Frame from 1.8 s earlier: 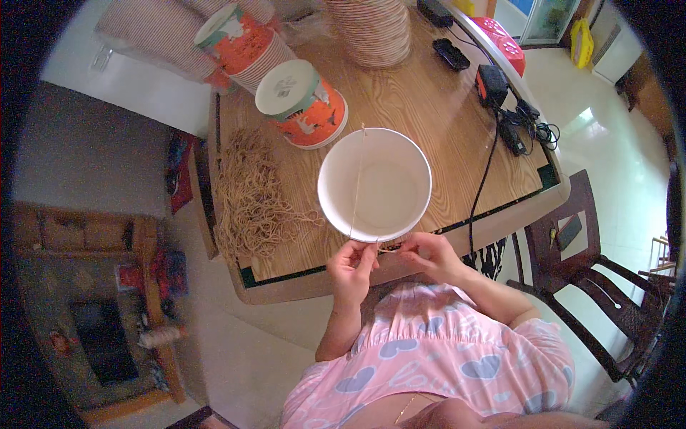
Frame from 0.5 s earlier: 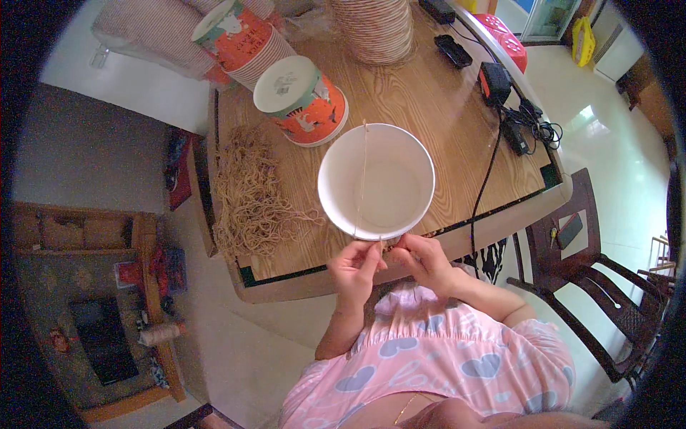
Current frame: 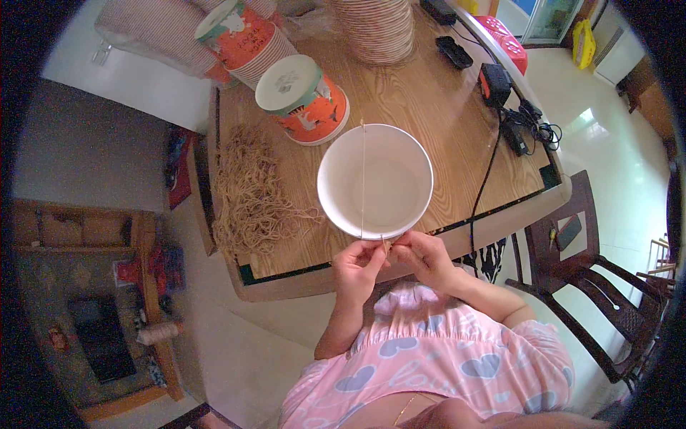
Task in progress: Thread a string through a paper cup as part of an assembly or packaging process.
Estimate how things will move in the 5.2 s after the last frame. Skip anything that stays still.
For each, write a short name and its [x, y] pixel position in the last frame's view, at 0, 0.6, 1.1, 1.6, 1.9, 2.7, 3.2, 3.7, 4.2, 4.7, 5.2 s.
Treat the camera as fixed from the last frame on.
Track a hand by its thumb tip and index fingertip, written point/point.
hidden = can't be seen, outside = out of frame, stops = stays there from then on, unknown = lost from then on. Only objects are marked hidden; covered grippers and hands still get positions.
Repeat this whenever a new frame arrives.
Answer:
orange paper cup with white interior: [375, 182] [377, 182] [378, 180] [374, 183] [387, 177] [387, 175] [386, 174] [386, 174] [387, 172] [388, 173] [386, 181]
left hand: [383, 247]/[384, 244] [382, 245]/[382, 243] [381, 244]/[382, 243] [396, 252]/[397, 240] [386, 248]/[382, 240] [383, 253]/[381, 256] [372, 240]/[367, 234] [371, 240]/[366, 233] [370, 231]/[364, 229] [381, 245]/[377, 244] [382, 248]/[385, 242]
right hand: [397, 253]/[396, 247] [404, 250]/[406, 253] [410, 241]/[408, 251] [398, 247]/[394, 247] [400, 248]/[393, 244] [397, 235]/[386, 236] [395, 240]/[384, 236] [390, 242]/[380, 236] [391, 245]/[380, 238] [389, 241]/[381, 233] [390, 251]/[380, 250]

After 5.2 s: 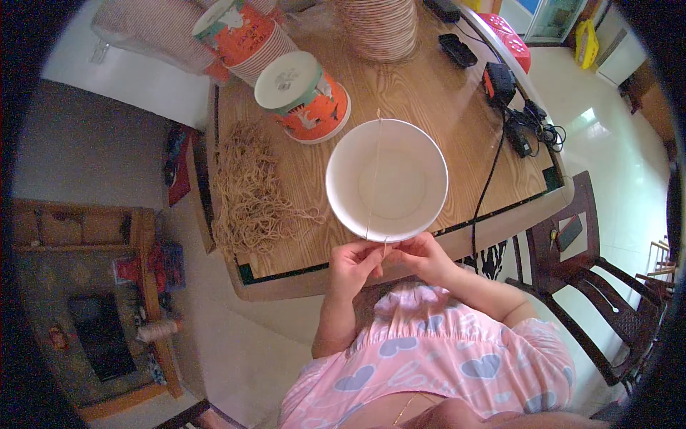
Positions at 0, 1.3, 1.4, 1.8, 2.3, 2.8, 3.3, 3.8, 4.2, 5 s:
orange paper cup with white interior: [387, 181] [374, 182] stops
piece of tan twine: [372, 207] [360, 206] stops
right hand: [391, 253]/[381, 251] [397, 249]/[396, 243] [396, 249]/[395, 241] [396, 249]/[397, 239] [399, 250]/[398, 245] [403, 254]/[398, 245] [399, 260]/[393, 250] [400, 243]/[398, 240] [400, 259]/[397, 248] [401, 254]/[397, 243]

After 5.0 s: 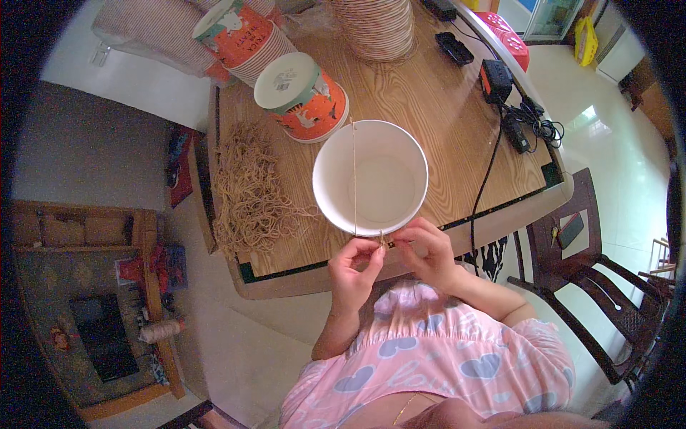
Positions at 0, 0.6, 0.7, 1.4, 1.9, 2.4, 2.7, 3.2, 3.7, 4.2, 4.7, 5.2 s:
right hand: [400, 250]/[396, 239] [395, 245]/[390, 241] [395, 242]/[390, 240] [391, 246]/[384, 241] [393, 238]/[389, 240] [391, 246]/[388, 243] [388, 255]/[387, 242] [391, 250]/[391, 245] [393, 245]/[391, 238] [390, 246]/[388, 236] [390, 238]/[388, 231] [390, 235]/[387, 230]

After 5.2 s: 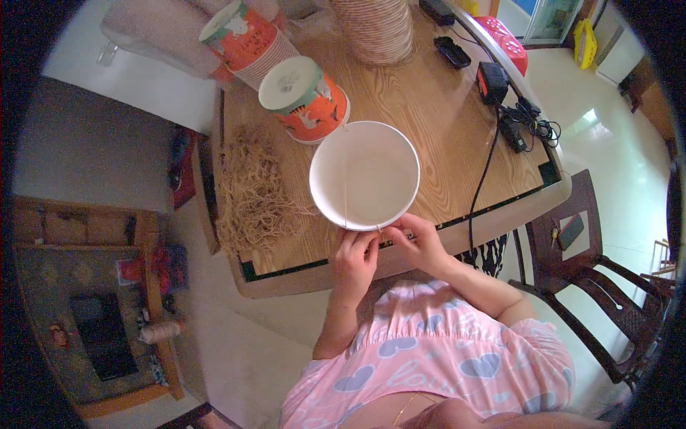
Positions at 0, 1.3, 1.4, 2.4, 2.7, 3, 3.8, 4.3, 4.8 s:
orange paper cup with white interior: [366, 178] [349, 164] [350, 164] [356, 173] [359, 175] [365, 176] [367, 174] [363, 176] [381, 169]
piece of tan twine: [345, 199] [330, 204] [331, 204] [384, 193] [382, 194] [389, 195] [388, 194] [382, 196] [393, 189]
left hand: [375, 240]/[372, 234] [364, 232]/[359, 224] [367, 234]/[362, 228] [376, 238]/[374, 232] [380, 234]/[378, 227] [373, 235]/[370, 230] [372, 236]/[368, 234] [375, 232]/[374, 230] [359, 229]/[357, 226]
right hand: [389, 232]/[386, 228] [388, 227]/[384, 218] [388, 224]/[383, 215] [396, 229]/[398, 228] [399, 231]/[400, 229] [403, 224]/[403, 223] [385, 238]/[383, 235] [384, 240]/[384, 236] [387, 243]/[387, 239]

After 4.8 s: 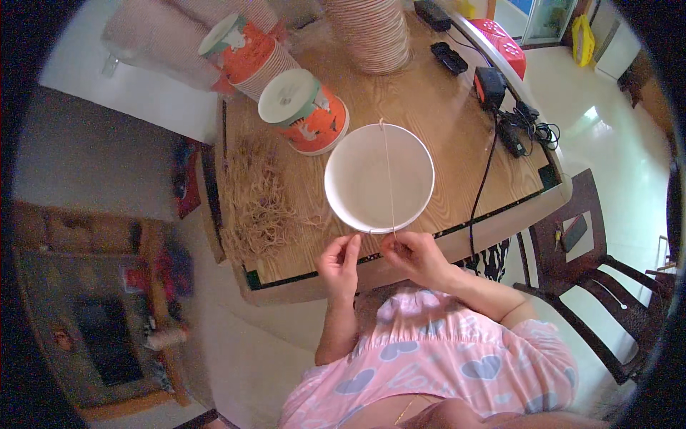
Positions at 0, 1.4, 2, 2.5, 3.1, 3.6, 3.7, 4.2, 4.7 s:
orange paper cup with white interior: [379, 179] [373, 178] [389, 178] [392, 165] [370, 173] [368, 178] stops
piece of tan twine: [391, 198] [387, 201] [395, 202] [408, 191] [407, 187] [400, 173] [398, 174] [400, 190] [402, 185]
left hand: [359, 239]/[357, 236] [364, 244]/[363, 234] [372, 235]/[371, 232] [361, 226]/[356, 217] [375, 212]/[377, 195] [376, 216]/[374, 198] [381, 219]/[378, 201] [383, 220]/[386, 205] [379, 224]/[383, 210]
right hand: [387, 253]/[387, 248] [384, 252]/[378, 255] [385, 253]/[385, 252] [397, 238]/[400, 239] [405, 208]/[407, 206] [401, 216]/[403, 205] [401, 217]/[403, 207] [405, 227]/[405, 219] [406, 223]/[406, 215]

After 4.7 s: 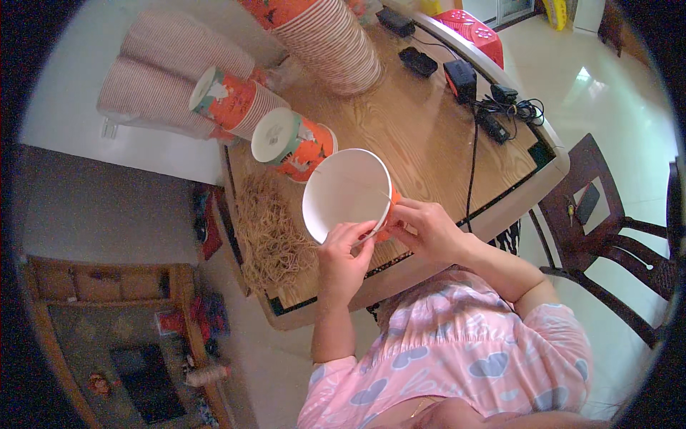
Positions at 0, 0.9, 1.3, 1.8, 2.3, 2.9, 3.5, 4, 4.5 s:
orange paper cup with white interior: [352, 198] [347, 196] [354, 204] [382, 210] [344, 22] outside outside outside outside
piece of tan twine: [386, 197] [379, 192] [396, 169] [383, 153] hidden hidden hidden hidden hidden
left hand: [371, 237]/[372, 223] [375, 230]/[371, 223] [380, 254]/[381, 244] [391, 263]/[392, 245] [395, 208]/[386, 192] [403, 180]/[401, 176] [408, 183]/[407, 182] stops
right hand: [397, 232]/[395, 225] [394, 230]/[394, 225] [416, 175]/[408, 170] [397, 151]/[392, 142] outside unknown

